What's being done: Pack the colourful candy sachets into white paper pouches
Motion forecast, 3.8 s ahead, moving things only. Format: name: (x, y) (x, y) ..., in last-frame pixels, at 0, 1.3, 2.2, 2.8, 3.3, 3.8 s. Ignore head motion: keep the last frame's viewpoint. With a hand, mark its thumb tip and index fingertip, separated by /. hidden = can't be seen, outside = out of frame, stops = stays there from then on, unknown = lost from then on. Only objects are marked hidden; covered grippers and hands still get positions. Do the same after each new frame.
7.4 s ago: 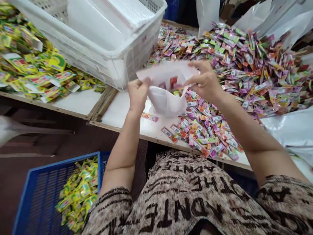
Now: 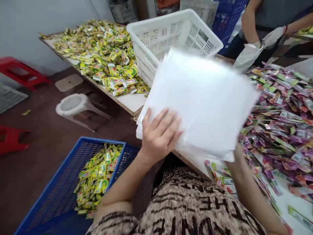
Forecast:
stack of white pouches: (198, 104) (175, 112) (205, 119) stops
handful of colourful candy sachets: hidden hidden (259, 133) outside (241, 138) (241, 132)
left hand: (179, 128)/(181, 117) (172, 115)/(171, 107) (210, 124)/(210, 124) (223, 134)/(223, 130) (225, 126)/(226, 123) (236, 124)/(237, 125)

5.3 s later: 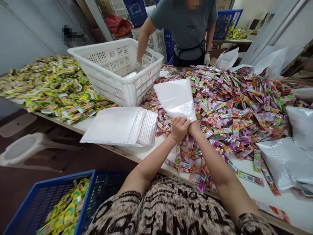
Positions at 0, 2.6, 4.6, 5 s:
white paper pouch: (176, 99) (176, 109) (189, 116) (191, 116)
left hand: (187, 122)/(189, 120) (176, 130)/(172, 122) (178, 130)/(179, 113) (184, 121)/(191, 107)
right hand: (185, 121)/(184, 118) (178, 126)/(178, 121) (180, 117)/(178, 118) (190, 122)/(186, 117)

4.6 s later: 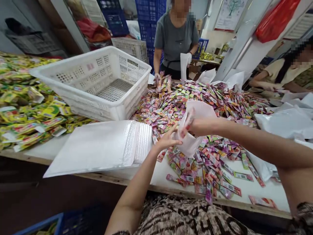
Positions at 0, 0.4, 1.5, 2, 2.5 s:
white paper pouch: (195, 127) (195, 127) (253, 111) (279, 128) (279, 128)
left hand: (183, 141)/(180, 123) (188, 132)/(190, 118) (190, 127)/(184, 124) (181, 167)/(176, 152) (195, 164)/(189, 146)
right hand: (186, 129)/(183, 129) (194, 132)/(189, 128) (261, 119)/(256, 122) (245, 133)/(247, 131) (207, 120)/(211, 118)

